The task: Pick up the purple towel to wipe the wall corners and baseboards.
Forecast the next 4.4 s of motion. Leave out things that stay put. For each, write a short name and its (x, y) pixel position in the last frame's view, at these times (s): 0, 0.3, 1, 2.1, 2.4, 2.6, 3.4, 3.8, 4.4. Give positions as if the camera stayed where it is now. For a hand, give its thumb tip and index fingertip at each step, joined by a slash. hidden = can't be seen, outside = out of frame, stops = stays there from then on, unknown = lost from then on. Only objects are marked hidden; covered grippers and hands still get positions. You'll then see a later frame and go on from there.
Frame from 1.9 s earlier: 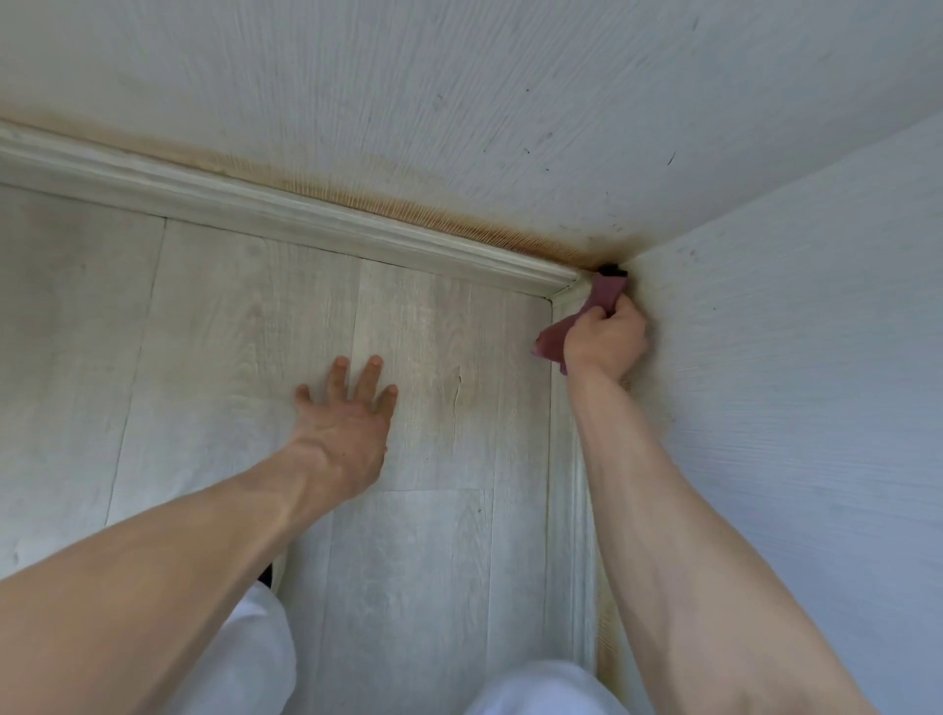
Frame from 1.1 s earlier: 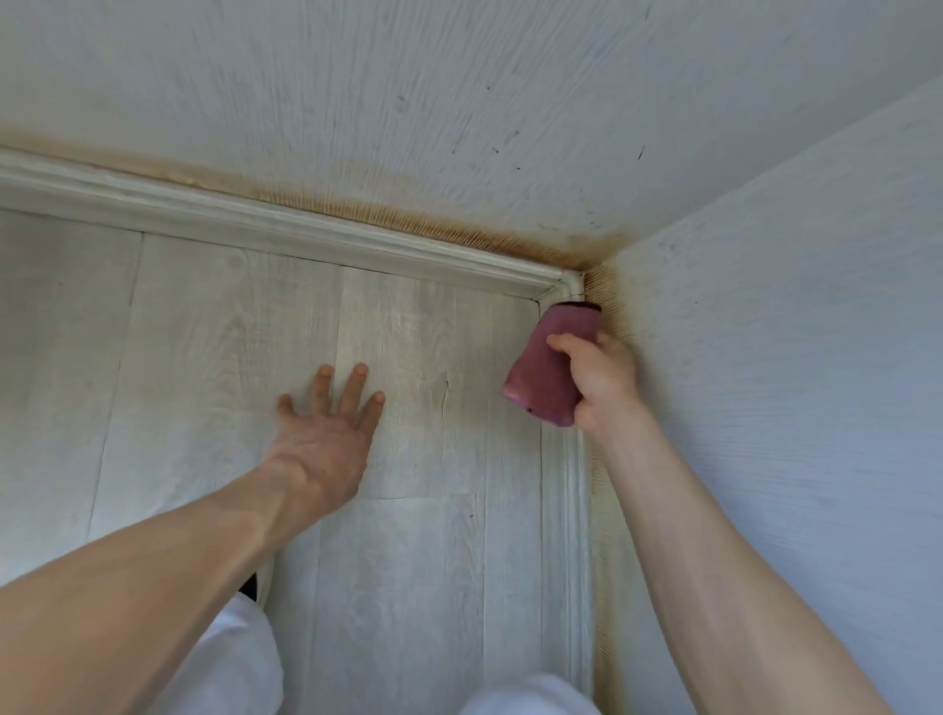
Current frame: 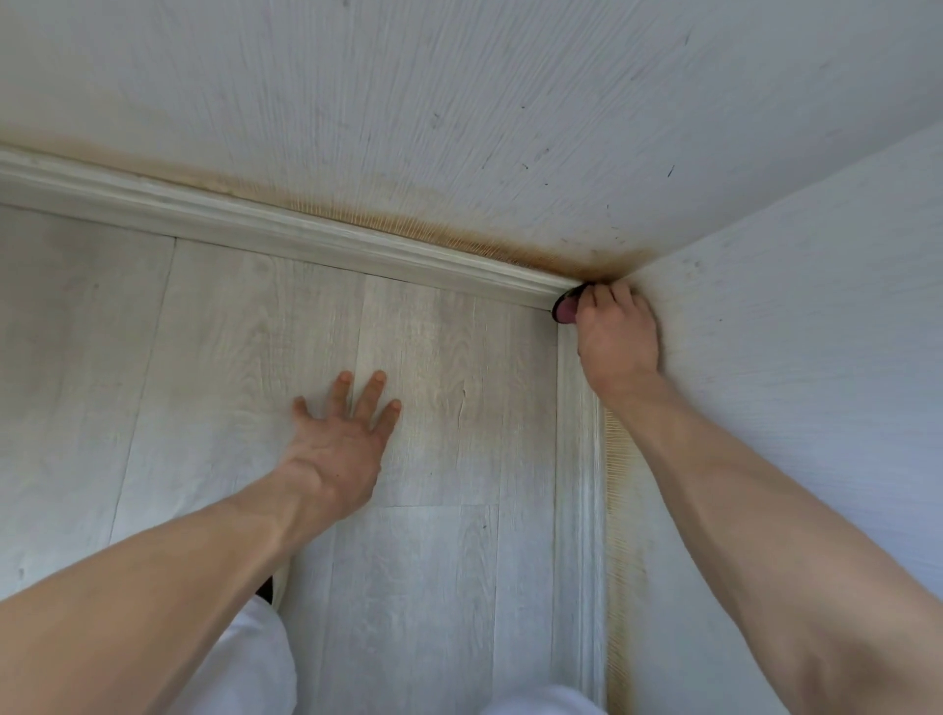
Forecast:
purple towel with black trim: (569, 307) (570, 337) (567, 328) (573, 328) (544, 302) (526, 297) (501, 303) (362, 321) (525, 315)
left hand: (370, 460)/(390, 397) (371, 459)/(392, 398) (369, 458)/(392, 398) (352, 463)/(388, 395) (347, 466)/(388, 396) (344, 466)/(388, 395) (348, 466)/(388, 397) (352, 466)/(388, 397) (364, 460)/(392, 397)
right hand: (610, 333)/(604, 317) (595, 363)/(594, 342) (587, 348)/(596, 316) (575, 330)/(576, 317) (567, 296)/(576, 280) (541, 313)/(548, 297) (528, 295)/(517, 288) (388, 299)/(371, 284) (547, 311)/(541, 307)

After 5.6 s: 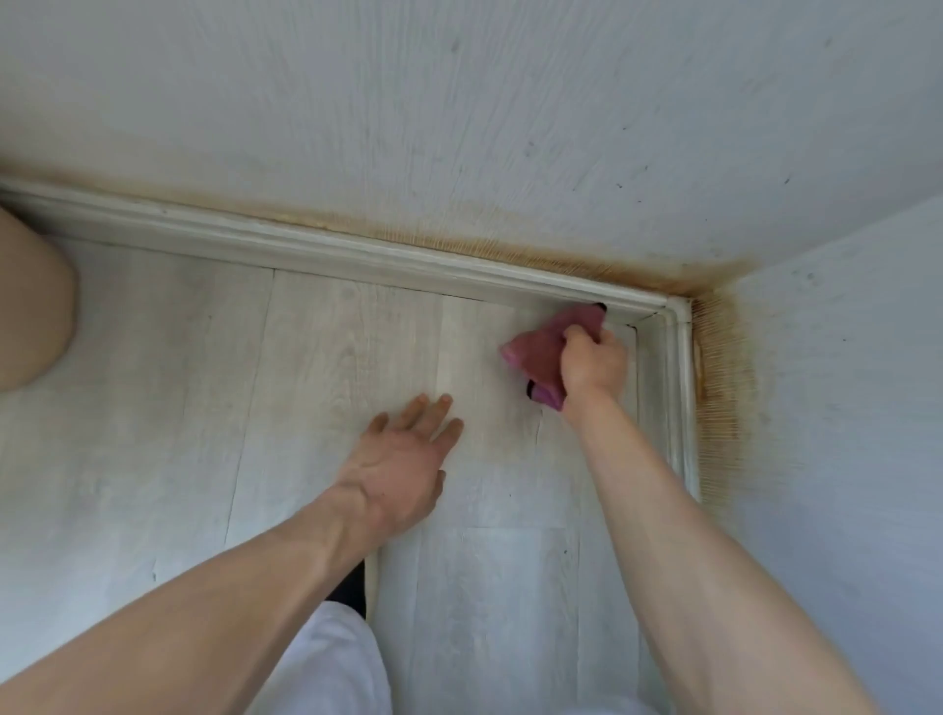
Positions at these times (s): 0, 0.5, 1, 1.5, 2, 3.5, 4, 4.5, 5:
purple towel with black trim: (550, 351) (388, 296) (343, 298) (169, 389) (360, 355) (602, 369) (610, 352) (619, 334) (627, 348)
left hand: (442, 463)/(462, 408) (338, 431)/(355, 401) (237, 434)/(247, 399) (109, 455)/(114, 420) (206, 442)/(219, 413) (486, 413)/(504, 401) (473, 426)/(495, 414) (459, 429)/(481, 415) (459, 429)/(482, 416)
right hand: (565, 330)/(559, 331) (415, 327)/(406, 315) (366, 325)/(369, 292) (225, 385)/(162, 361) (396, 365)/(357, 329) (619, 367)/(598, 364) unknown

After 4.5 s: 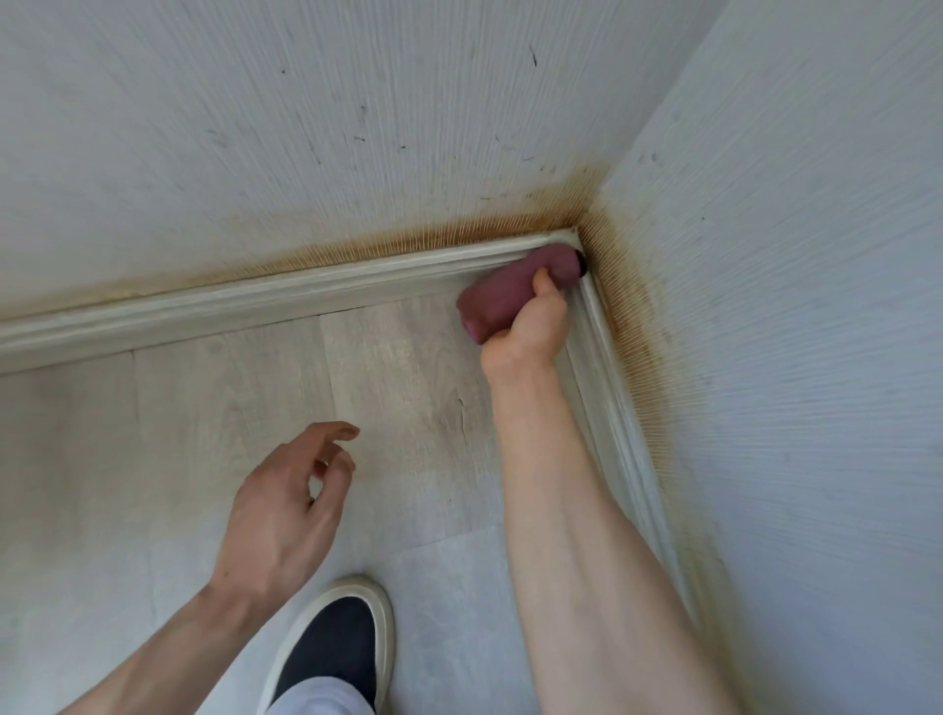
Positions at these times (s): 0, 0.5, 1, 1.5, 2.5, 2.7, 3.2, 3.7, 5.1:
purple towel with black trim: (513, 292) (524, 304) (489, 346) (488, 312) (609, 310) (568, 265) (599, 308) (530, 341) (492, 522)
left hand: (339, 459)/(361, 435) (334, 459)/(356, 437) (338, 460)/(362, 440) (291, 487)/(314, 459) (284, 478)/(305, 451) (283, 480)/(305, 450) (293, 462)/(314, 435) (301, 460)/(323, 433) (462, 583)/(466, 557)
right hand: (521, 262)/(519, 265) (542, 291)/(553, 270) (496, 327)/(492, 313) (506, 290)/(497, 285) (569, 350)/(565, 344) (554, 323)/(537, 311) (559, 342)/(554, 328) (561, 329)/(550, 319) (505, 499)/(483, 484)

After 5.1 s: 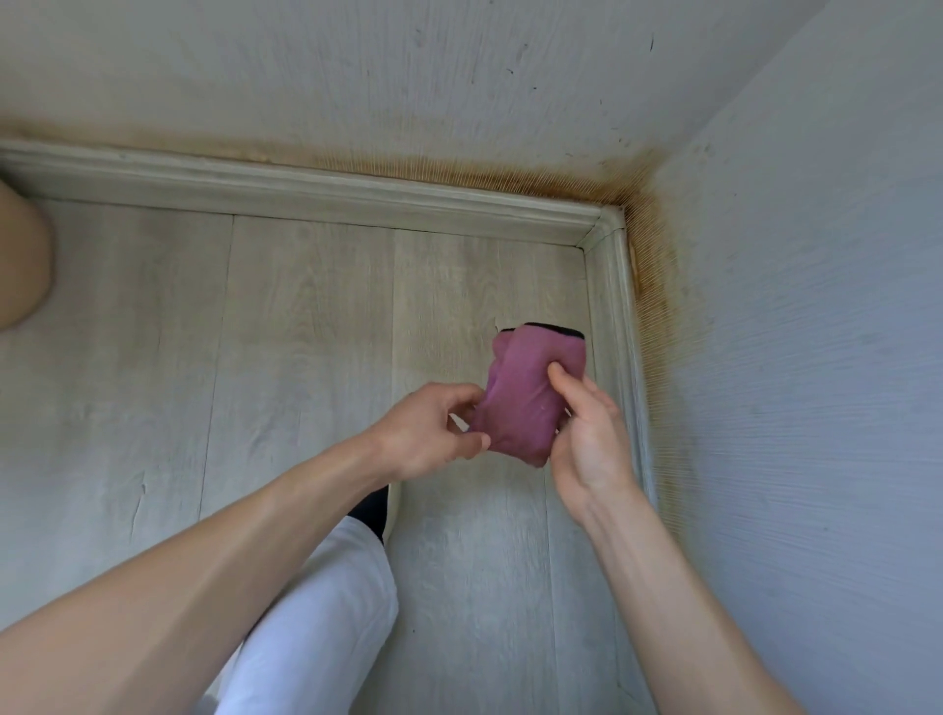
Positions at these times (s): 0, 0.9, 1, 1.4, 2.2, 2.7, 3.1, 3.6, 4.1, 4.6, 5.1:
purple towel with black trim: (528, 392) (497, 393) (496, 395) (483, 394) (472, 417) (513, 387) (513, 381) (509, 386) (499, 369) (485, 297) (456, 405)
left hand: (490, 439)/(495, 423) (493, 389)/(503, 371) (495, 376)/(501, 369) (500, 381)/(496, 400) (521, 401)/(509, 409) (459, 378)/(455, 355) (452, 361)/(454, 349) (461, 365)/(461, 342) (440, 318)/(445, 299) (419, 324)/(440, 292) (409, 375)/(421, 376)
right hand: (546, 370)/(530, 358) (513, 378)/(506, 360) (519, 372)/(507, 359) (517, 371)/(525, 327) (508, 373)/(524, 338) (559, 346)/(568, 339) (546, 336)/(561, 328) (542, 337)/(551, 328) (570, 336)/(573, 343) (547, 341)/(557, 327) (506, 400)/(507, 406)

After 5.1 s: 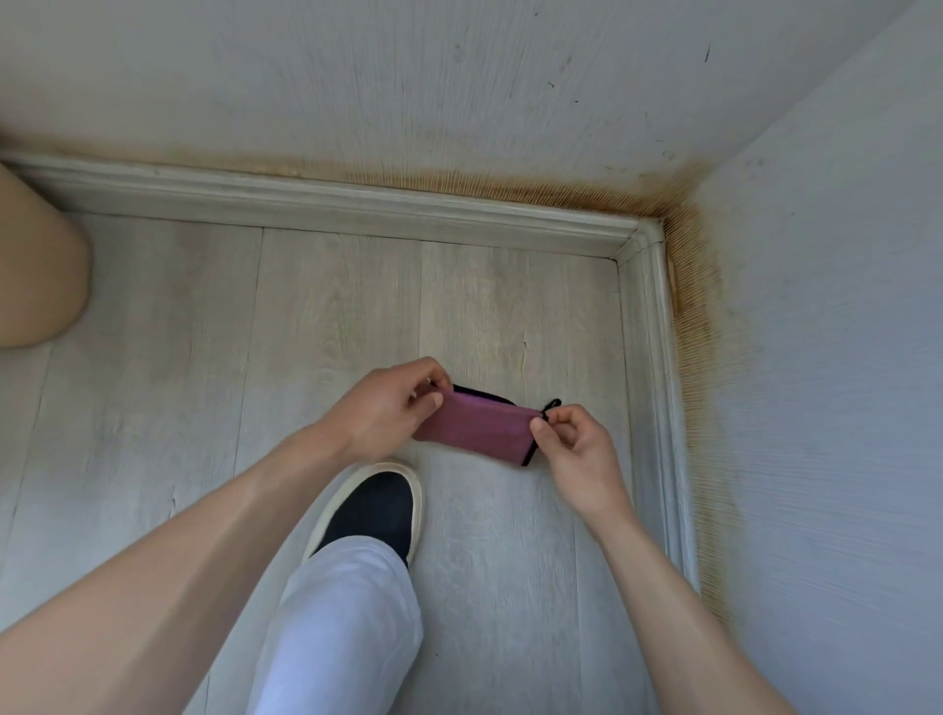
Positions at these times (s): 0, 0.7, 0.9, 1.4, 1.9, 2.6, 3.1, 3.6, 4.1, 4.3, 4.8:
purple towel with black trim: (483, 425) (495, 427) (498, 424) (609, 397) (547, 416) (593, 367) (594, 338) (590, 282) (538, 282) (533, 348) (537, 363)
left hand: (437, 394)/(448, 396) (481, 420)/(476, 400) (494, 432)/(490, 416) (500, 389)/(504, 376) (487, 408)/(496, 398) (471, 411)/(485, 404) (465, 396)/(480, 392) (438, 388)/(458, 382) (425, 380)/(443, 374) (441, 376)/(460, 369) (420, 392)/(439, 385)
right hand: (535, 420)/(536, 426) (521, 415)/(540, 419) (537, 398)/(543, 415) (627, 368)/(642, 368) (543, 419)/(564, 385) (585, 398)/(612, 354) (581, 370)/(610, 328) (580, 307)/(609, 270) (529, 303)/(544, 262) (535, 384)/(543, 333) (569, 414)/(544, 364)

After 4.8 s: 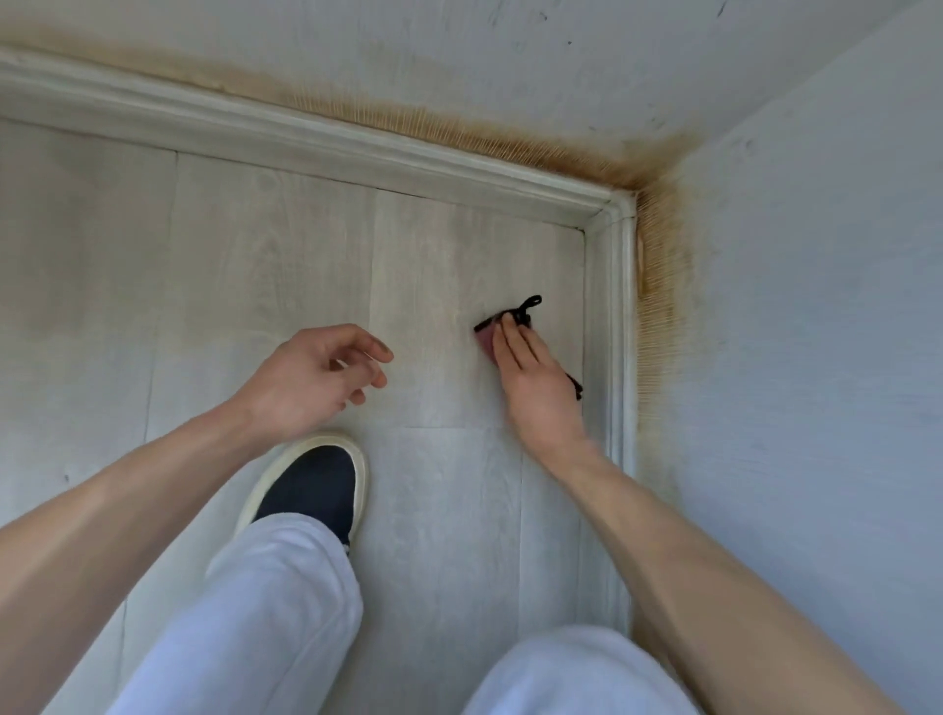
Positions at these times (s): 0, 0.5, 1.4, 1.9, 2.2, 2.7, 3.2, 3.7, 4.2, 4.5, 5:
purple towel with black trim: (497, 338) (623, 411) (546, 346) (538, 240) (561, 248) (564, 266) (551, 234) (560, 236) (258, 179) (416, 222) (177, 227)
left hand: (368, 367)/(390, 361) (402, 392)/(425, 388) (356, 379)/(378, 375) (339, 341)/(365, 331) (353, 354)/(378, 346) (364, 356)/(387, 348) (347, 346)/(371, 337) (335, 341)/(358, 329) (275, 302)/(294, 289) (228, 308)/(246, 285) (11, 323)/(42, 277)
right hand: (526, 392)/(503, 339) (587, 439)/(582, 435) (531, 383)/(559, 337) (539, 269)/(544, 221) (555, 279)/(579, 238) (552, 276)/(561, 257) (560, 235)/(550, 222) (574, 251)/(583, 207) (292, 183)/(299, 125) (432, 238)/(422, 212) (215, 235)/(181, 197)

